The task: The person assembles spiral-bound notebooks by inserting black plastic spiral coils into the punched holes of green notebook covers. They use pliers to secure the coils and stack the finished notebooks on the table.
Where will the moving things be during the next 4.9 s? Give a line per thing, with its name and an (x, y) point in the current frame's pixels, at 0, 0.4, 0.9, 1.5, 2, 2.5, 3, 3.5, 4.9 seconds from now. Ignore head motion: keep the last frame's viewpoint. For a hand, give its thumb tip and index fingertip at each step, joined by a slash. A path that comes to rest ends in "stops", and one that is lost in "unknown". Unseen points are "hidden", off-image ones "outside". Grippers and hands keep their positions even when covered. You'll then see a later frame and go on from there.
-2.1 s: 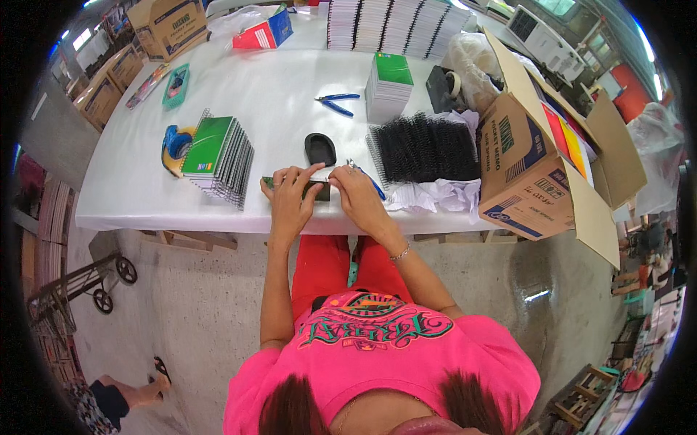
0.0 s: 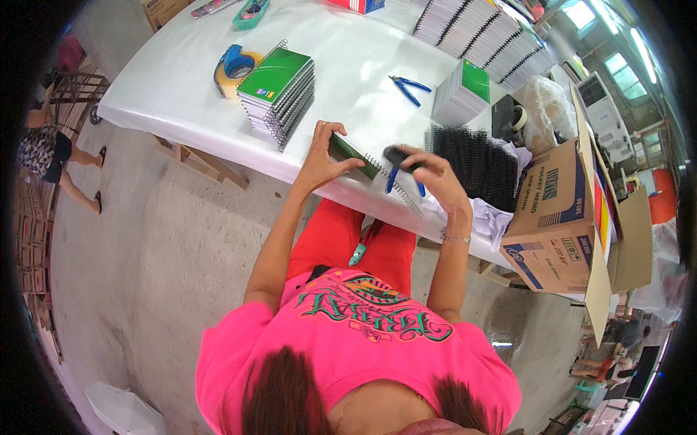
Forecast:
green pocket notebook: (353, 157) (350, 155) (350, 156) (352, 160) (357, 156) (359, 148) (361, 151) (363, 152) (367, 148)
black spiral coil: (394, 184) (386, 182) (379, 180) (372, 171) (362, 153) (370, 138) (370, 140) (373, 141) (371, 136)
black rubber pad: (401, 159) (384, 159) (374, 155) (368, 148) (370, 122) (377, 128) stops
blue-handled pliers: (403, 177) (403, 177) (403, 177) (403, 177) (403, 177) (403, 177) (405, 162) (417, 171) (346, 172)
left hand: (362, 164)/(342, 131) (365, 170)/(335, 114) (363, 172)/(341, 121) (365, 176)/(343, 124) (366, 167)/(342, 121) (348, 144)/(332, 124) (338, 145)/(334, 140) (342, 147)/(338, 138) (334, 145)/(339, 132)
right hand: (410, 176)/(402, 165) (397, 172)/(391, 165) (385, 168)/(385, 161) (379, 163)/(378, 156) (373, 137)/(377, 127) (408, 155)/(424, 140) (383, 181)/(411, 158) (411, 179)/(419, 161) (341, 188)/(355, 151)

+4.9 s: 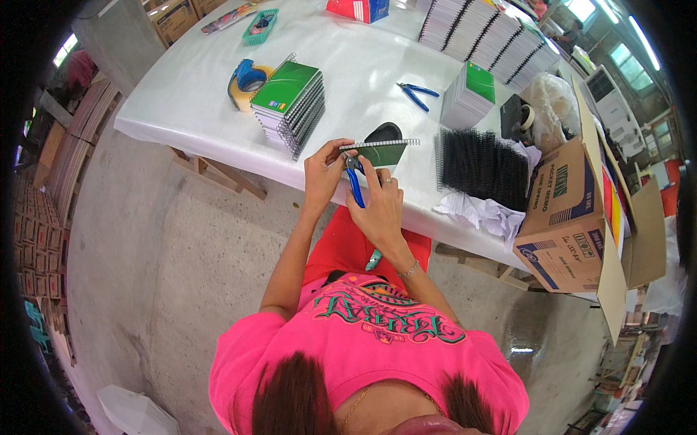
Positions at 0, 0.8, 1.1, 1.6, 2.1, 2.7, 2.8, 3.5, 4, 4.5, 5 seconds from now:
green pocket notebook: (377, 156) (371, 150) (371, 151) (352, 145) (291, 46) (282, 81) (287, 87) (291, 90) (286, 85) stops
black spiral coil: (380, 144) (375, 138) (375, 139) (355, 126) (288, 21) hidden hidden hidden (273, 76) stops
black rubber pad: (384, 135) (384, 135) (384, 135) (384, 135) (384, 135) (384, 135) (384, 135) (384, 135) (384, 135) (400, 126) (400, 127)
blue-handled pliers: (356, 178) (353, 178) (360, 186) (387, 173) (408, 154) (410, 157) stops
green pocket notebook: (480, 83) (480, 83) (480, 83) (480, 83) (480, 83) (480, 83) (480, 83) (480, 83) (480, 83) (480, 83) (496, 80)
left hand: (345, 153)/(350, 141) (343, 158)/(347, 142) (344, 159)/(348, 144) (335, 146)/(329, 131) (254, 46)/(253, 34) (306, 57)/(321, 62) (311, 64)/(326, 72) (318, 69)/(329, 78) (376, 129)/(386, 117) (407, 156)/(408, 129) (389, 143)/(394, 123)
right hand: (353, 194)/(365, 158) (350, 193)/(363, 163) (358, 184)/(356, 175) (372, 176)/(387, 160) (394, 159)/(417, 141) (394, 160)/(409, 145) (395, 160)/(408, 145) (395, 160)/(406, 149) (495, 95)/(503, 101) (483, 95)/(485, 98) (498, 96)/(506, 97)

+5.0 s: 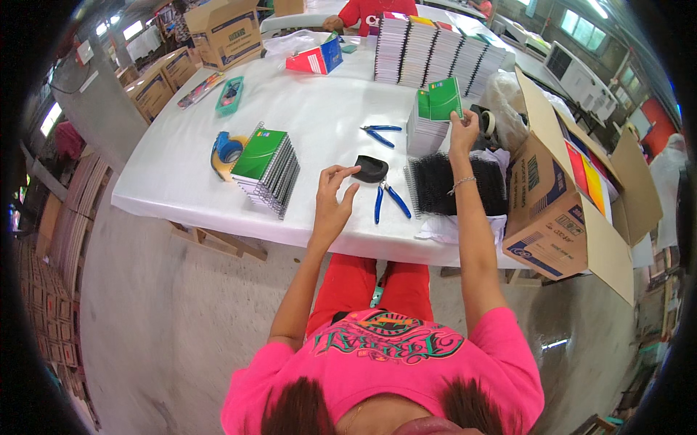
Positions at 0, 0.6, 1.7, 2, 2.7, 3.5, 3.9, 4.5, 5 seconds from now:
blue-handled pliers: (388, 198) (388, 198) (388, 198) (388, 198) (388, 198) (388, 198) (388, 198) (389, 197) (410, 164)
green pocket notebook: (444, 99) (348, 208) (337, 211) stops
black spiral coil: hidden hidden hidden (482, 187) (397, 208) (386, 208) (384, 205) (397, 212) (392, 215)
left hand: (358, 188)/(358, 169) (344, 208)/(350, 196) (374, 213)/(350, 205) (371, 208)/(351, 203) (373, 210)/(355, 203) (370, 207)/(354, 200) (363, 204)/(353, 197) (355, 209)/(334, 195) (352, 213)/(330, 196)
right hand: (452, 112)/(460, 111) (367, 205)/(360, 195) (472, 191)/(478, 184) (474, 179)/(478, 173) (386, 208)/(387, 200) (377, 202)/(378, 198) (371, 199)/(376, 195) (392, 199)/(391, 189) (411, 155)/(407, 145)

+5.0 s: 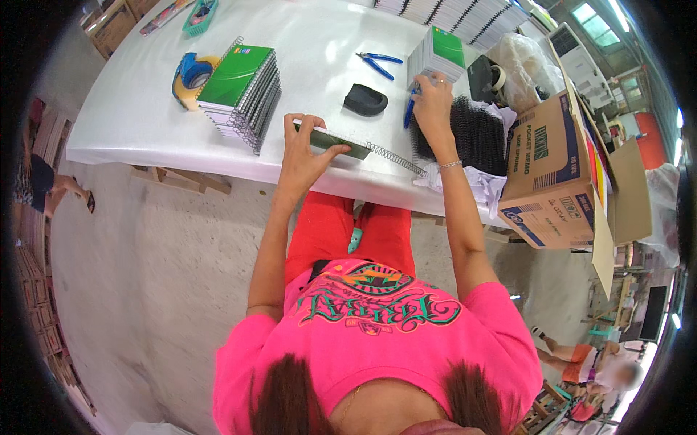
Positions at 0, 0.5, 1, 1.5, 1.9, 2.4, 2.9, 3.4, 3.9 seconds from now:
black rubber pad: (365, 100) (361, 110) (369, 111) (381, 144) (383, 147) (376, 149) (376, 132) (359, 125) (358, 121)
black spiral coil: (393, 158) (392, 165) (393, 167) (389, 174) (377, 169) (378, 170) (371, 159) (367, 150) (369, 146)
left hand: (345, 149)/(321, 128) (339, 148)/(316, 125) (347, 146)/(321, 116) (348, 151)/(321, 120) (348, 154)/(321, 121) (350, 154)/(314, 100) (350, 155)/(318, 103) (349, 152)/(318, 101) (328, 127)/(327, 114)
right hand: (416, 93)/(414, 82) (361, 136)/(369, 121) (368, 129)/(373, 121) (399, 154)/(396, 151) (393, 159)/(392, 156) (391, 162)/(394, 157) (381, 148)/(386, 145) (367, 141)/(371, 140) (359, 129)/(364, 130)

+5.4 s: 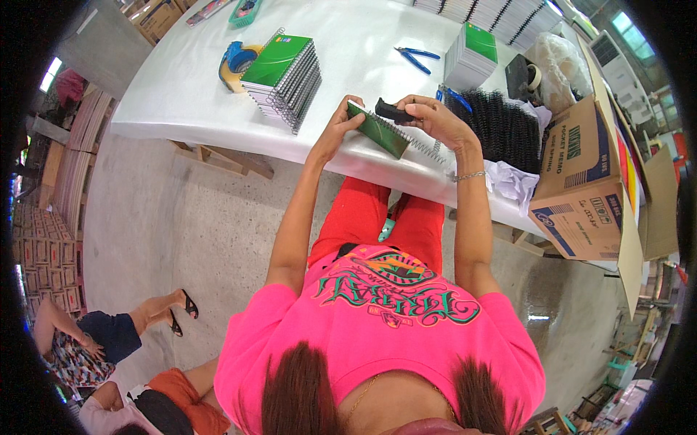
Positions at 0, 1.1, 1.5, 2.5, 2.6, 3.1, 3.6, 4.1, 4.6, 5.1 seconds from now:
black rubber pad: (394, 112) (384, 106) (377, 103) (395, 96) stops
blue-handled pliers: (449, 97) (449, 97) (449, 97) (465, 96) (477, 112) (387, 150) (364, 142) (363, 143) (375, 158) (413, 121)
green pocket notebook: (378, 130) (375, 129) (376, 131) (382, 122) (379, 123) (385, 124) (386, 120) (383, 119) (382, 119) (348, 111)
black spiral coil: (407, 137) (389, 127) (388, 124) (389, 111) (387, 112) (392, 112) (390, 110) (387, 107) (386, 106) (349, 90)
left hand: (364, 115)/(364, 106) (366, 115)/(366, 91) (366, 114)/(366, 90) (361, 119)/(358, 109) (361, 120)/(358, 111) (359, 119)/(356, 113) (355, 124)/(359, 111) (354, 126)/(357, 113) (354, 125)/(356, 114) (320, 116)/(317, 106)
right hand: (402, 108)/(395, 113) (387, 110)/(387, 114) (384, 103)/(380, 107) (474, 97)/(469, 84) (479, 106)/(456, 93) (375, 150)/(381, 134) (362, 158)/(377, 132) (361, 157)/(376, 132) (371, 145)/(358, 148) (406, 109)/(399, 111)

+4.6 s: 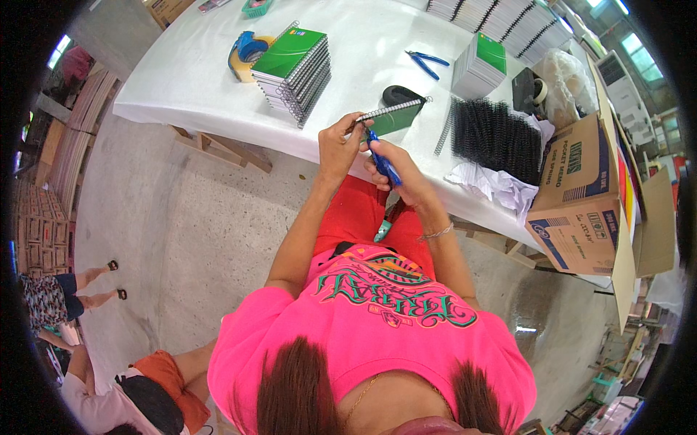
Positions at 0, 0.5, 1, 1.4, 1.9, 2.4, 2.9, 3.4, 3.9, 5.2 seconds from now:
blue-handled pliers: (380, 158) (420, 124) (424, 94) (428, 92) (436, 94) stops
green pocket notebook: (391, 120) (361, 108) (292, 32) (294, 46) (291, 49) (293, 43) stops
black spiral coil: (394, 108) (360, 88) (275, 14) (272, 36) (274, 38) stops
green pocket notebook: (491, 53) (491, 53) (491, 53) (491, 53) (491, 53) (491, 53) (489, 53) (451, 79) (404, 126) (405, 123)
left hand: (360, 125)/(363, 113) (328, 112)/(325, 102) (249, 35)/(244, 36) (256, 51)/(251, 55) (257, 54)/(251, 56) (326, 62)/(299, 19) (340, 53)/(324, 10) (410, 106)/(423, 76) (388, 129)/(406, 117) (428, 139)/(410, 120)
right hand: (376, 145)/(362, 147) (413, 112)/(405, 114) (418, 79)/(434, 77) (426, 82)/(438, 75) (488, 76)/(497, 66) (499, 63)/(508, 67) (492, 64)/(496, 69) (463, 102)/(465, 90) (512, 134)/(522, 129) (520, 170)/(531, 159)

